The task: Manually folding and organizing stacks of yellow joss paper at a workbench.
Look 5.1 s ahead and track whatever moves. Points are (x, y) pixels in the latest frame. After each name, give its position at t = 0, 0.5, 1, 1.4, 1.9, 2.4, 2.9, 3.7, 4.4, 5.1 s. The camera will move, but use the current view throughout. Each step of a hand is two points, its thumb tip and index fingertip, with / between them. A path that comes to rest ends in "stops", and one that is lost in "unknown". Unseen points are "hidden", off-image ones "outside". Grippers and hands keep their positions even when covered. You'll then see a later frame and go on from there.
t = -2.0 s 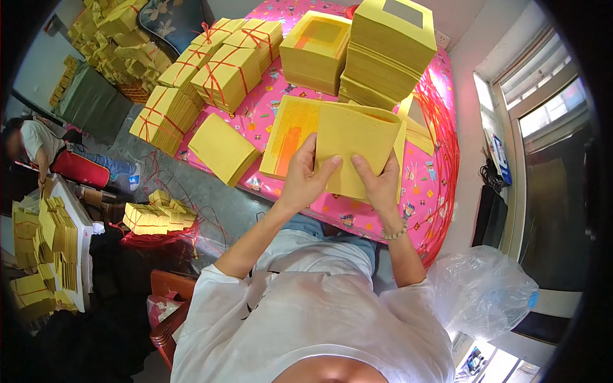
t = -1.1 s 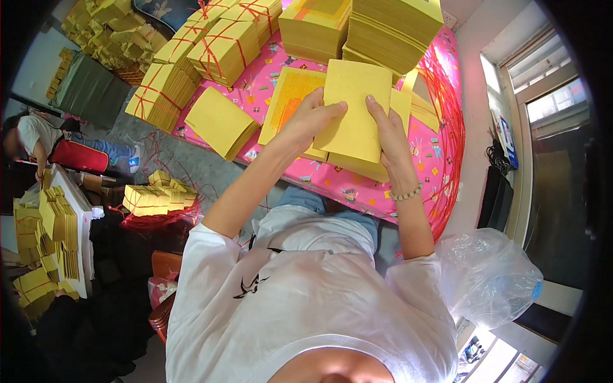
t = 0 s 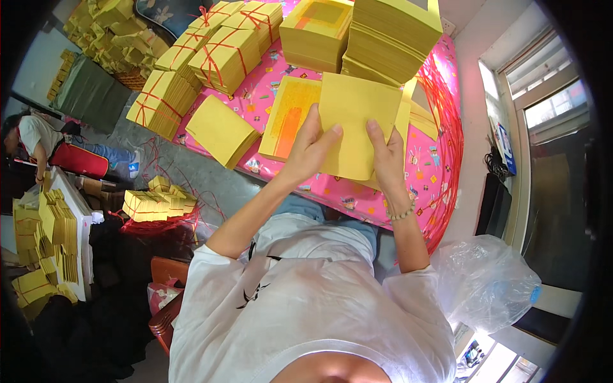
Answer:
bunch of yellow joss paper sheets: (356, 124) (342, 138) (324, 159) (325, 159) (299, 146) (236, 141) (209, 122) (219, 127) stops
bunch of yellow joss paper sheets: (290, 116) (290, 116) (290, 116) (290, 116) (290, 116) (290, 116) (290, 116) (290, 116) (290, 116) (276, 124)
left hand: (341, 125)/(340, 105) (327, 137)/(323, 112) (312, 155)/(309, 136) (313, 153)/(310, 136) (290, 144)/(286, 125) (233, 149)/(230, 137) (202, 133)/(203, 129) (213, 134)/(213, 133) (214, 136)/(196, 127) (227, 140)/(221, 128)
right hand: (371, 120)/(363, 112) (367, 125)/(363, 113) (340, 150)/(336, 148) (340, 158)/(336, 162) (322, 161)/(317, 158) (281, 169)/(282, 166) (230, 115)/(241, 115) (238, 119)/(244, 113) (263, 117)/(270, 110) (306, 161)/(312, 149)

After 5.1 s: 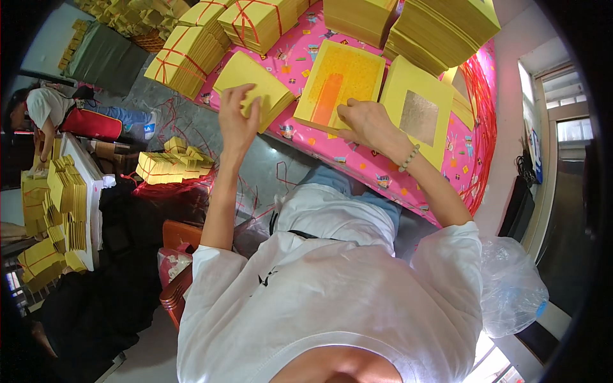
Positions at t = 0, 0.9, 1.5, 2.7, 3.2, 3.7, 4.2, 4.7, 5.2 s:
bunch of yellow joss paper sheets: (340, 87) (347, 87) (350, 83) (390, 84) (394, 92) (387, 95) (387, 100) (408, 103) (410, 112)
left hand: (259, 101)/(253, 88) (306, 118)/(310, 112) (318, 121)/(322, 111) (336, 98)/(322, 67) (355, 100)/(350, 73) (356, 78)/(359, 67) (357, 81)/(362, 74) (365, 97)/(361, 70) (360, 106)/(355, 77)
right hand: (343, 132)/(351, 120) (346, 122)/(348, 119) (345, 118)/(350, 115) (364, 105)/(367, 80) (375, 99)/(376, 83) (383, 88)/(381, 78) (385, 90)/(379, 82) (383, 109)/(389, 86) (389, 107)/(384, 94)

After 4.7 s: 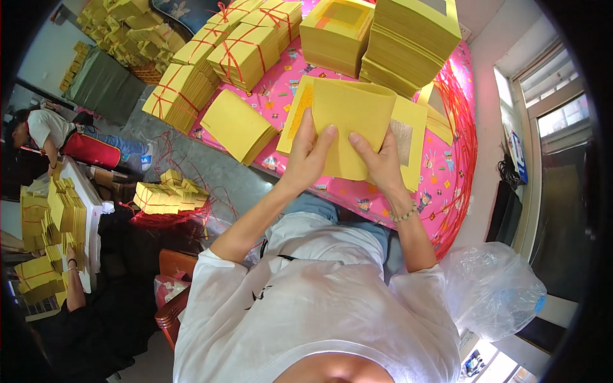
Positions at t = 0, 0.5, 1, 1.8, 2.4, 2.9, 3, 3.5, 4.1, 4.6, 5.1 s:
bunch of yellow joss paper sheets: (351, 127) (348, 134) (327, 147) (309, 145) (300, 136) (303, 156) (303, 161) (292, 168) (238, 127) stops
left hand: (335, 126)/(331, 102) (330, 135)/(325, 109) (313, 140)/(311, 117) (293, 138)/(293, 121) (282, 129)/(282, 116) (284, 149)/(283, 131) (288, 155)/(287, 137) (280, 165)/(279, 148) (223, 135)/(225, 126) (222, 126)/(220, 125) (228, 127)/(222, 126)
right hand: (352, 135)/(358, 114) (357, 133)/(353, 121) (355, 121)/(349, 123) (327, 152)/(325, 153) (323, 163)/(326, 166) (330, 133)/(329, 140) (331, 131)/(331, 140) (317, 149)/(317, 156) (261, 122)/(274, 125) (247, 112)/(258, 110) (253, 114)/(263, 111)

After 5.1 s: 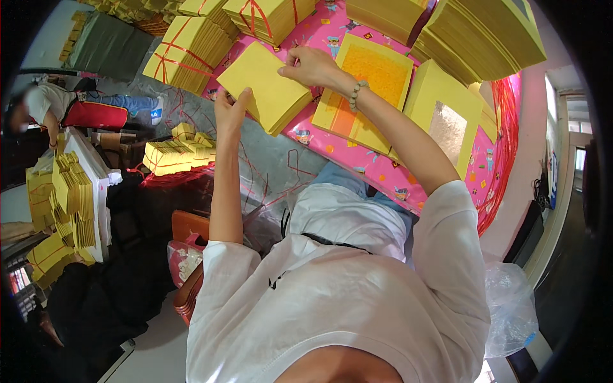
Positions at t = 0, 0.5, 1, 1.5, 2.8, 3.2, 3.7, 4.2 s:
bunch of yellow joss paper sheets: (369, 81) (369, 81) (369, 81) (369, 81) (367, 94) (367, 92) (370, 91) (385, 74)
left hand: (249, 88)/(242, 85) (248, 87)/(216, 72) (256, 60)/(240, 55) (261, 59)/(244, 54) (324, 128)/(329, 117) (322, 123)/(326, 117) (330, 124)/(329, 116) (338, 92)/(347, 80)
right hand: (281, 74)/(293, 70) (279, 75)/(293, 67) (300, 98)/(288, 60) (305, 98)/(294, 68) (367, 140)/(376, 127) (366, 135)/(375, 127) (367, 130)/(374, 124) (395, 102)/(408, 81)

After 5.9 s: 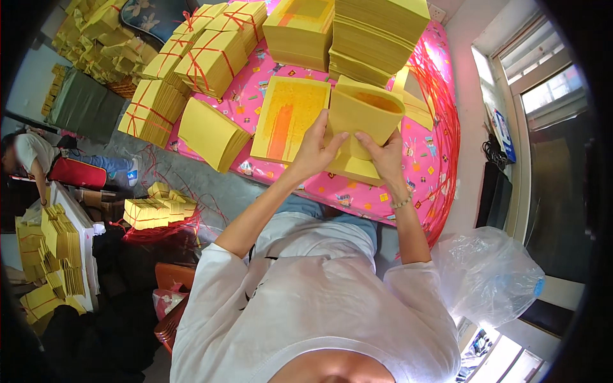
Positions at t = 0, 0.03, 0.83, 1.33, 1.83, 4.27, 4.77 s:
bunch of yellow joss paper sheets: (363, 120) (363, 120) (350, 117) (351, 122) (354, 133) (312, 160) (290, 158)
left hand: (347, 134)/(342, 116) (347, 133)/(342, 115) (343, 101)/(343, 96) (343, 115)/(341, 99) (336, 127)/(334, 106) (295, 149)/(292, 127) (278, 149)/(275, 129)
right hand: (357, 134)/(369, 115) (358, 133)/(368, 115) (359, 105)/(356, 100) (357, 118)/(364, 102) (365, 129)/(362, 115) (340, 128)/(337, 132) (321, 149)/(321, 155)

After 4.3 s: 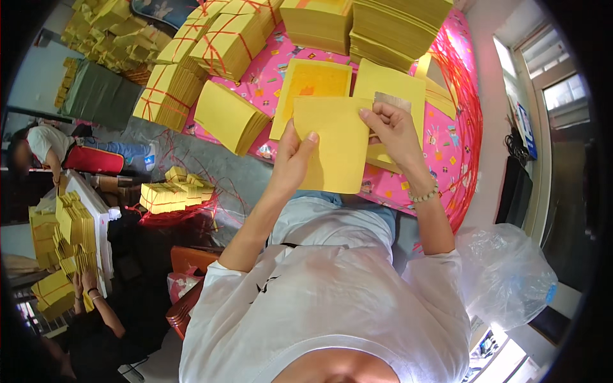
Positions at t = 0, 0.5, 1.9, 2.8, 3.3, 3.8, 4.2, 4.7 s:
bunch of yellow joss paper sheets: (332, 144) (310, 141) (226, 111) stops
bunch of yellow joss paper sheets: (314, 86) (314, 86) (314, 86) (309, 101) (310, 100) (311, 100) (311, 99) (313, 88)
left hand: (315, 132)/(312, 109) (297, 131)/(294, 112) (219, 115)/(209, 117) (209, 119)/(187, 115) (282, 137)/(284, 126) (282, 136)/(284, 128) (284, 138)/(284, 128) (289, 120)/(298, 107)
right hand: (361, 111)/(358, 116) (342, 133)/(341, 139) (244, 97)/(253, 92) (321, 144)/(323, 130) (322, 135)/(327, 133) (319, 132)/(326, 132) (320, 132)/(325, 131) (324, 111)/(333, 102)

